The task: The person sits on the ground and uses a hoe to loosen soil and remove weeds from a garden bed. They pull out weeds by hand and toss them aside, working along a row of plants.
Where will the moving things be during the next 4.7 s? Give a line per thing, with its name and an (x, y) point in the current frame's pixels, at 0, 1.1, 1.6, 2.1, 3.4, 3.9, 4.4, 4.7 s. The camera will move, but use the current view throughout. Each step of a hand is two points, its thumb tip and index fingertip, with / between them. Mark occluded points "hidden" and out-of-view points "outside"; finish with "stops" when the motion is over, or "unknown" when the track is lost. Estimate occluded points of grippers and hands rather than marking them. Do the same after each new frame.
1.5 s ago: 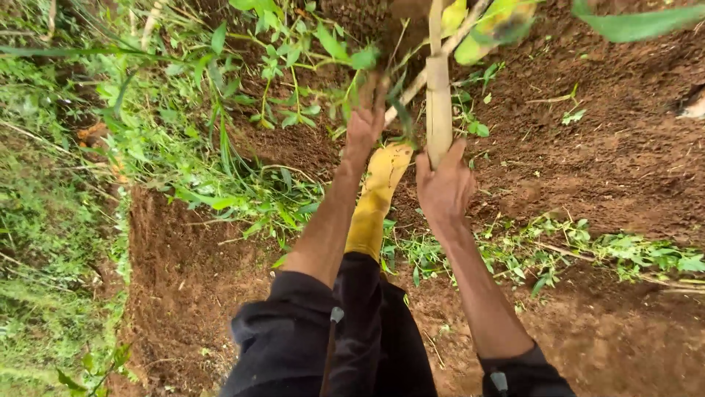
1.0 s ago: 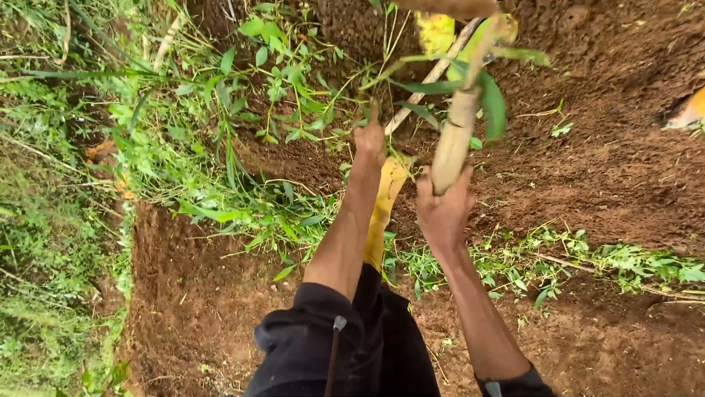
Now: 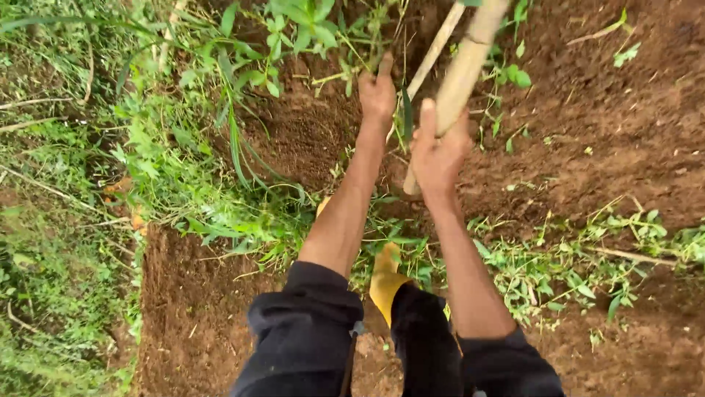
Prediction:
hand hoe with wooden handle: (467, 64) (427, 140) (497, 135) (596, 128) (499, 196) (550, 155) (655, 26) (631, 71)
leafy long-stemmed weed bunch: (352, 44) (316, 109) (329, 133) (329, 133) hidden hidden hidden hidden
left hand: (388, 57)/(381, 72) (327, 160)/(298, 158) (385, 176)/(347, 144) (439, 109)/(415, 86) (419, 196)/(412, 184) (428, 188)/(414, 172) (449, 136)/(428, 124) (470, 106)/(434, 91)
right hand: (425, 113)/(429, 110) (396, 174)/(389, 184) (470, 159)/(450, 180) (553, 153)/(528, 157) (483, 213)/(468, 226) (511, 176)/(494, 188) (600, 69)/(572, 107) (589, 101)/(568, 136)

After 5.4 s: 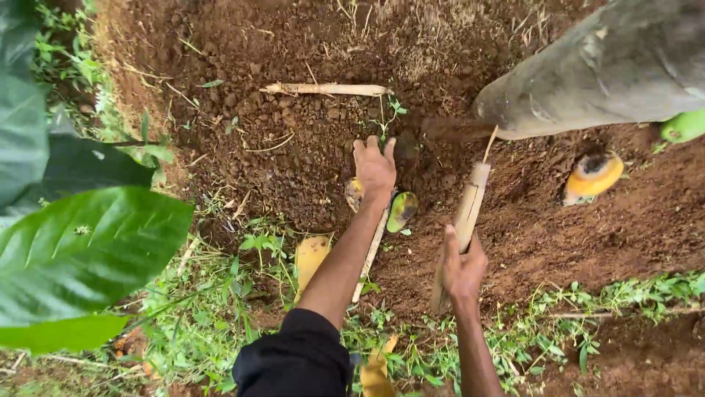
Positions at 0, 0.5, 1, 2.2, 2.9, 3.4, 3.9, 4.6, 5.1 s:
hand hoe with wooden handle: (473, 198) (472, 189) (479, 218) (499, 241) (473, 233) (452, 240) (463, 250) (427, 211) (425, 197)
green papaya with dark patch: (402, 212) (402, 212) (402, 212) (402, 212) (402, 212) (402, 212) (402, 212) (402, 212) (409, 191)
small thin weed sprig: (388, 116) (378, 131) hidden hidden hidden hidden hidden hidden hidden
left hand: (397, 144)/(379, 139) (365, 130)/(369, 139) (408, 184)/(401, 184) (378, 158)/(374, 161) (367, 153)/(370, 161) (357, 153)/(344, 135) (328, 128)/(334, 133) (369, 211)/(359, 215) (342, 228)/(341, 231)
right hand: (450, 228)/(449, 240) (450, 216)/(449, 227) (454, 244)/(457, 254) (473, 263)/(475, 273) (451, 269)/(452, 265) (433, 271)/(434, 272) (433, 277)/(435, 276) (398, 228)/(409, 230) (397, 209)/(410, 212)

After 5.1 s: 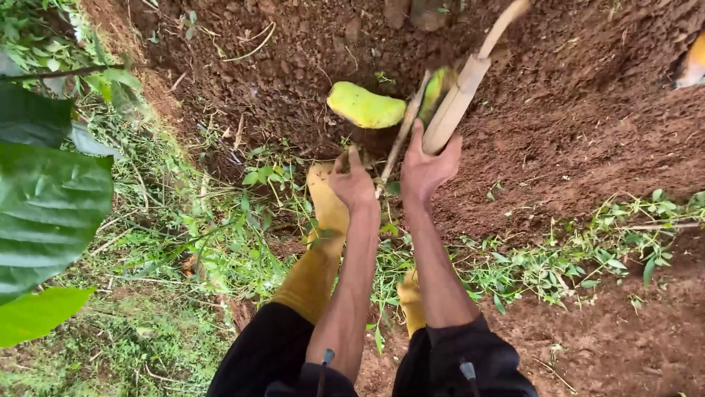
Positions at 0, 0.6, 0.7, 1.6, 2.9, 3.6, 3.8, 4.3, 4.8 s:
hand hoe with wooden handle: (459, 97) (422, 231) (420, 210) (397, 174) (420, 161) (329, 181) (347, 220) (301, 191) (377, 259)
yellow-green papaya with dark rot spot: (366, 106) (366, 106) (366, 106) (365, 76) hidden hidden hidden hidden hidden
green papaya with dark patch: (436, 92) (460, 53) (460, 53) (460, 53) (460, 53) hidden hidden hidden hidden
broad-leaved weed clump: (268, 176) (268, 176) (268, 176) (262, 179) (262, 168) (280, 172) (309, 202) (312, 231) (325, 235)
left hand: (352, 150)/(352, 155) (313, 159)/(313, 169) (308, 176)/(313, 182) (274, 161)/(276, 173) (287, 149)/(291, 163) (308, 187)/(317, 193) (323, 216)/(323, 218) (319, 233)/(321, 230) (317, 254)/(321, 240)
right hand: (421, 119)/(438, 121) (414, 268)/(421, 266) (403, 249)/(408, 244) (384, 218)/(392, 208) (398, 206)/(415, 192) (341, 215)/(354, 209) (356, 249)/(366, 246) (299, 212)/(308, 207) (376, 279)/(384, 283)

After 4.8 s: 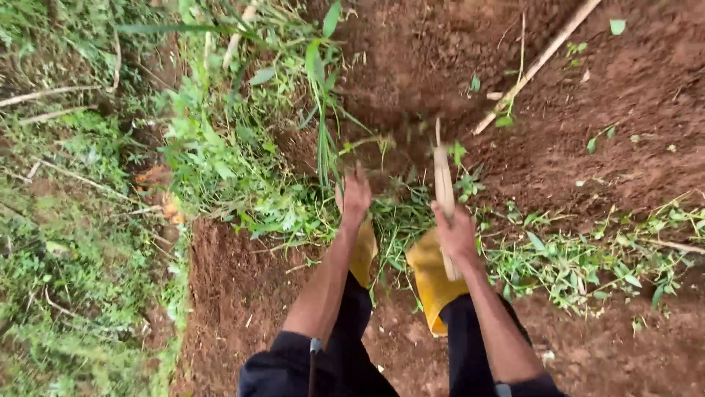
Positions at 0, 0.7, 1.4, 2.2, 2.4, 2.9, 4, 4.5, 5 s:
hand hoe with wooden handle: (443, 179) (515, 148) (678, 111) (577, 145) (636, 104) (489, 190) (458, 155) (401, 100) (378, 103)
long pale wooden stick: (544, 57) (544, 57) (536, 58) (381, 251) stops
grass tuft with long blades: hidden hidden hidden hidden hidden hidden (320, 101) (331, 93) (330, 97)
left hand: (345, 170)/(353, 157) (436, 139)/(424, 148) (541, 77)/(536, 59) (472, 168)/(461, 165) (468, 125)/(460, 120) (417, 128)/(414, 124) (411, 93)/(406, 77) (339, 98)/(331, 97) (355, 90)/(349, 103)
right hand: (436, 202)/(439, 213) (488, 170)/(476, 182) (635, 146)/(613, 153) (556, 179)/(544, 189) (590, 147)/(572, 154) (483, 214)/(476, 228) (447, 189)/(439, 201) (393, 131)/(381, 135) (376, 122)/(377, 122)

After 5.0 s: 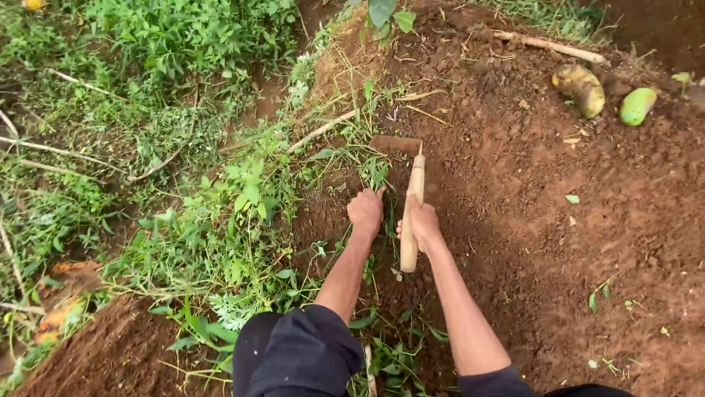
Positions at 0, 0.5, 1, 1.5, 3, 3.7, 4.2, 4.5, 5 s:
hand hoe with wooden handle: (416, 184) (418, 186) (441, 134) (406, 198) (427, 222) (445, 215) (452, 265) (516, 204) (424, 209)
grass tuft with long blades: (376, 172) (372, 169) (374, 170) (360, 189) (358, 169) (372, 170) (412, 195) (449, 278) (410, 290)
left hand: (386, 194)/(373, 209) (385, 190)/(379, 206) (380, 194)/(377, 207) (361, 210)/(353, 216) (370, 177)/(355, 183) (383, 184)/(368, 186) (413, 205)/(402, 195) (449, 295)/(430, 271) (376, 238)/(372, 232)
right hand: (412, 197)/(406, 209) (409, 205)/(409, 219) (413, 170)/(413, 177) (395, 222)/(398, 235) (411, 245)/(411, 249) (427, 234)/(420, 248) (420, 269)/(411, 278) (487, 220)/(485, 229) (405, 225)/(402, 234)

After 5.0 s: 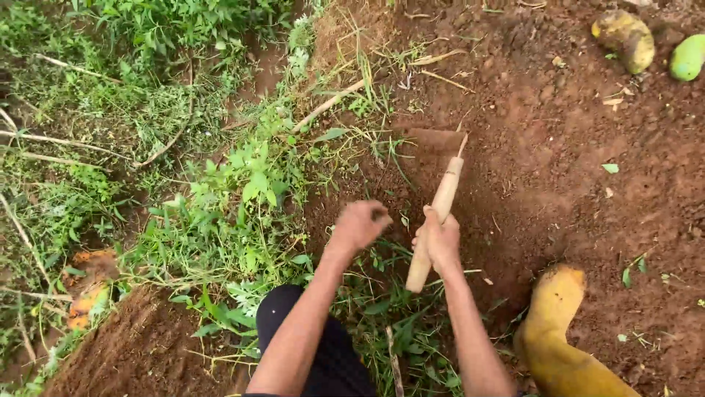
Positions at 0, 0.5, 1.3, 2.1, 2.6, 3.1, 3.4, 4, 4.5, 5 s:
hand hoe with wooden handle: (447, 190) (481, 173) (484, 170) (392, 291) (413, 280) (415, 260) (464, 203) (453, 201) (449, 196) (408, 171)
left hand: (395, 222)/(391, 216) (401, 172)/(389, 152) (396, 192)/(393, 195) (373, 175)/(363, 182) (367, 183)/(356, 181) (332, 176)/(327, 173) (332, 180)/(323, 180) (353, 174)/(339, 158) (372, 167)/(365, 156) (349, 163)/(337, 153)
right hand: (428, 208)/(424, 218) (451, 194)/(443, 199) (465, 193)/(456, 202) (379, 308)/(378, 318) (396, 294)/(388, 308) (397, 274)/(387, 294) (437, 218)/(429, 229) (435, 220)/(433, 227) (432, 216)/(430, 220) (400, 191)/(397, 200)

